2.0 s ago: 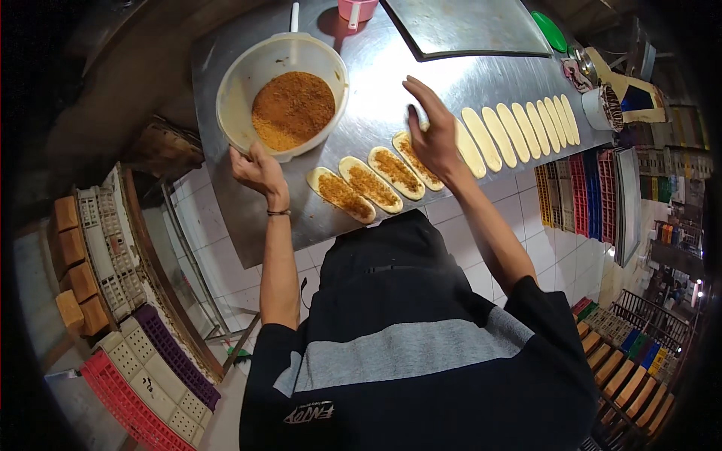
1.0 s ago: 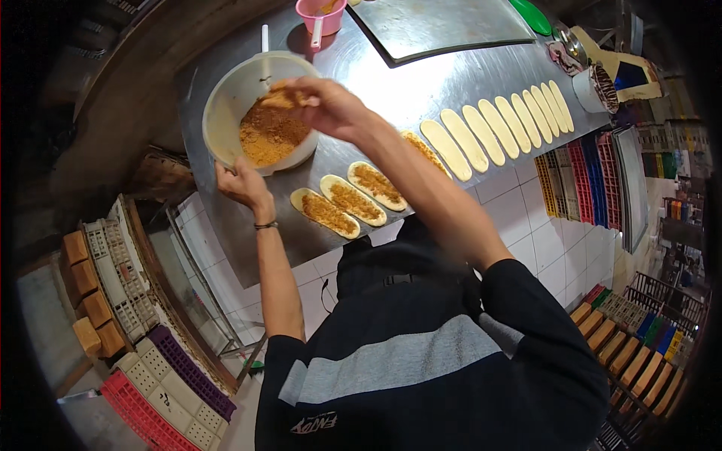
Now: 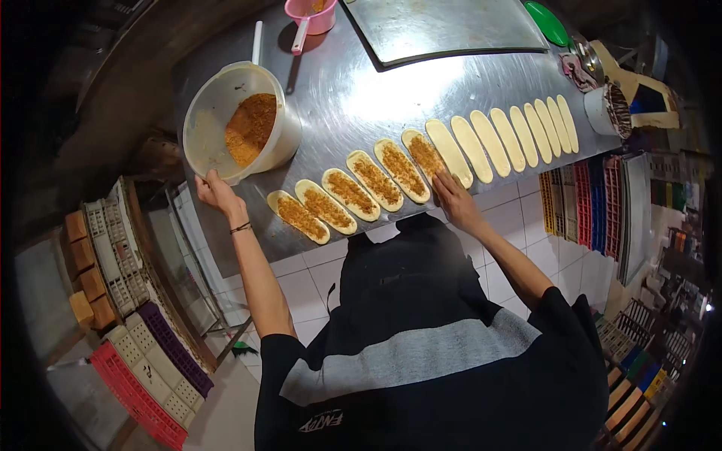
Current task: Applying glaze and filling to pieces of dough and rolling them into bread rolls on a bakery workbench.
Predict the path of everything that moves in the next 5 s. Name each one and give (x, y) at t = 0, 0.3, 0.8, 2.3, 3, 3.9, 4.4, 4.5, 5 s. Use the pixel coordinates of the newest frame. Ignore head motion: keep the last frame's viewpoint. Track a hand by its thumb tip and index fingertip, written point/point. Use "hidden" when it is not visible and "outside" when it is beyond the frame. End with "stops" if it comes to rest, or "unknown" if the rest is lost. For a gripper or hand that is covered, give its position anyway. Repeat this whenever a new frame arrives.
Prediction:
translucent plastic bucket of brown filling: (241, 123) (240, 128) (283, 132) (273, 102) (323, 104) (300, 95) (297, 99) stops
left hand: (211, 170)/(209, 161) (218, 183)/(213, 173) (261, 184)/(236, 174) (237, 147)/(232, 138) (293, 158)/(266, 148) (267, 145)/(259, 137) (261, 144)/(253, 133) (260, 139)/(253, 128) (262, 145)/(254, 138)
right hand: (439, 195)/(435, 174) (372, 156)/(358, 126) (279, 166)/(283, 161) (455, 175)/(451, 153) (306, 142)/(305, 135) (459, 87)/(438, 85) (464, 134)/(457, 126) (465, 146)/(461, 127) (463, 155)/(466, 128)

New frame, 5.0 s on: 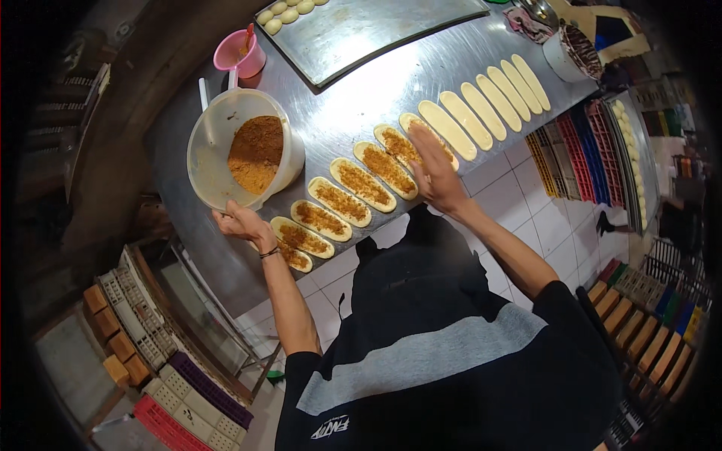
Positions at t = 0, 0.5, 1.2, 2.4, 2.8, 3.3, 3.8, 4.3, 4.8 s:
translucent plastic bucket of brown filling: (245, 150) (286, 148) (253, 142) (268, 142) (285, 145) (257, 135) (256, 145) stops
left hand: (229, 204)/(223, 198) (271, 207)/(244, 202) (226, 193)/(221, 184) (254, 202)/(236, 191) (267, 203)/(241, 196) (233, 188)/(223, 178) (226, 193)/(221, 184) (222, 190)/(219, 182) (243, 202)/(230, 192)
right hand: (415, 164)/(408, 135) (289, 191)/(293, 188) (406, 93)/(388, 95) (354, 165)/(332, 140) (286, 183)/(287, 180) (275, 117)/(263, 118) (484, 119)/(473, 119) (473, 133)/(467, 114) (373, 153)/(352, 128)

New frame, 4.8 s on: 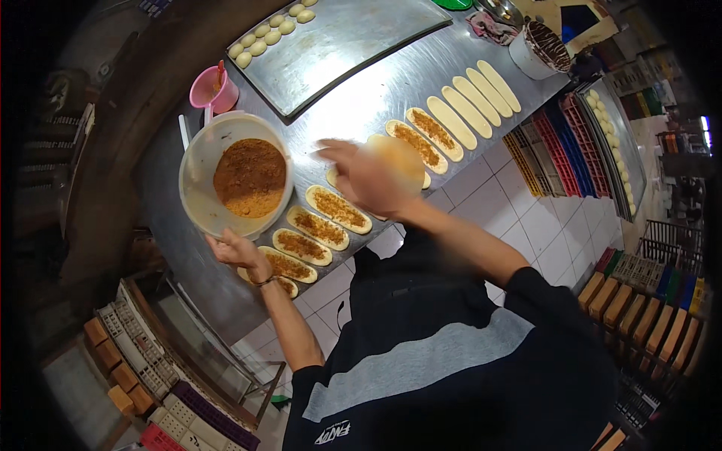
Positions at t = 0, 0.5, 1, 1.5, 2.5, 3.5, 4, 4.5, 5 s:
translucent plastic bucket of brown filling: (237, 176) (269, 173) (247, 155) (239, 171) (247, 161) (273, 145) (248, 158) (243, 174) (247, 157)
left hand: (226, 230)/(214, 221) (257, 227)/(234, 225) (230, 209)/(218, 199) (213, 219)/(212, 215) (224, 211)/(220, 203) (251, 203)/(228, 194) (217, 203)/(213, 194) (213, 216)/(210, 212) (234, 208)/(216, 193)
right hand: (342, 175)/(319, 153) (262, 218)/(266, 211) (325, 103)/(308, 107) (462, 102)/(451, 103) (460, 165)/(456, 145) (257, 177)/(249, 181) (466, 98)/(456, 99) (472, 115)/(465, 100) (452, 114)/(440, 93)

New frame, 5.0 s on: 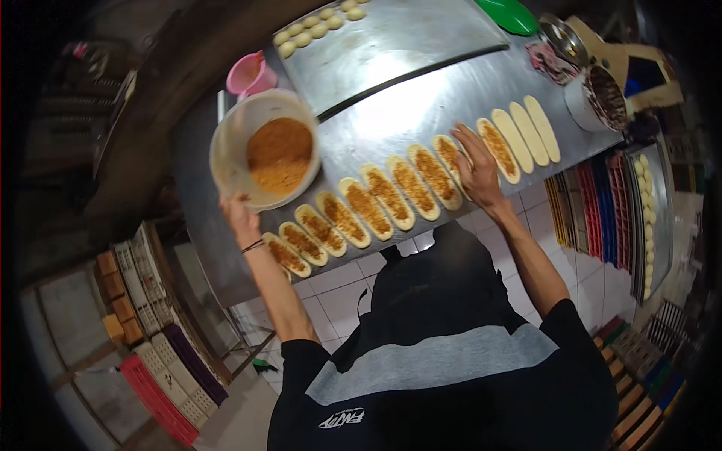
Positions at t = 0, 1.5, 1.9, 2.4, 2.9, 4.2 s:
translucent plastic bucket of brown filling: (265, 150) (257, 157) (268, 158) (266, 154) (303, 151) (265, 154)
left hand: (244, 194)/(231, 177) (226, 196)/(224, 185) (238, 196)/(225, 184) (239, 195)/(228, 181) (277, 207)/(262, 191) (229, 194)/(223, 179)
right hand: (462, 154)/(454, 131) (522, 136)/(513, 131) (510, 130)/(506, 117) (504, 156)/(508, 133) (295, 178)/(298, 171) (528, 110)/(521, 106)

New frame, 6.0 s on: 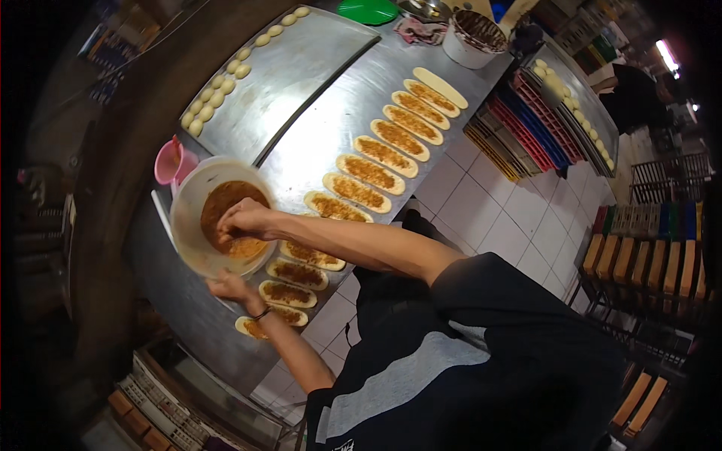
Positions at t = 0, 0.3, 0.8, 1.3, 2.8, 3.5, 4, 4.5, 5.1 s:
translucent plastic bucket of brown filling: (223, 216) (209, 225) (232, 197) (232, 197) (224, 234) (224, 226) (231, 225) stops
left hand: (223, 271)/(212, 264) (186, 268)/(187, 264) (280, 257)/(256, 259) (368, 221)/(348, 210) (216, 278)/(206, 271) (215, 275)/(203, 273) (231, 311)/(226, 314) (407, 313)/(404, 318) (359, 307)/(355, 305)
right hand: (226, 228)/(221, 230) (309, 113)/(294, 118) (444, 81)/(436, 83) (442, 99)/(433, 89) (238, 255)/(225, 247) (220, 230)/(219, 234) (410, 142)/(402, 149) (414, 163)/(409, 169) (430, 144)/(421, 145)

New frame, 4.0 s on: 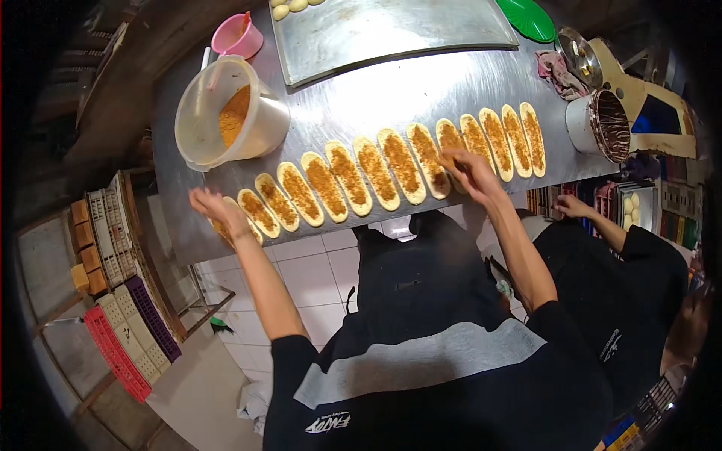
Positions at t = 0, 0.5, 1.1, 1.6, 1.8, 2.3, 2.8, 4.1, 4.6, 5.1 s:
translucent plastic bucket of brown filling: (230, 114) (230, 114) (230, 114) (230, 114) (230, 114) (230, 114) (230, 114) (203, 135) (186, 107) (186, 107)
left hand: (197, 191)/(193, 189) (350, 283)/(346, 284) (313, 250)/(313, 245) (337, 273)/(339, 273) (377, 280)/(375, 275) (402, 280)/(400, 274) (404, 290)/(401, 284) (240, 294)/(240, 287) (227, 265)/(226, 258) (248, 260)/(242, 253)
right hand: (458, 154)/(446, 153) (448, 173)/(439, 174) (476, 169)/(468, 162) (505, 145)/(500, 143) (520, 133)/(512, 131) (524, 131)/(520, 125) (552, 123)/(549, 114) (211, 153)/(217, 147) (209, 162)/(210, 150) (251, 257)/(249, 251)

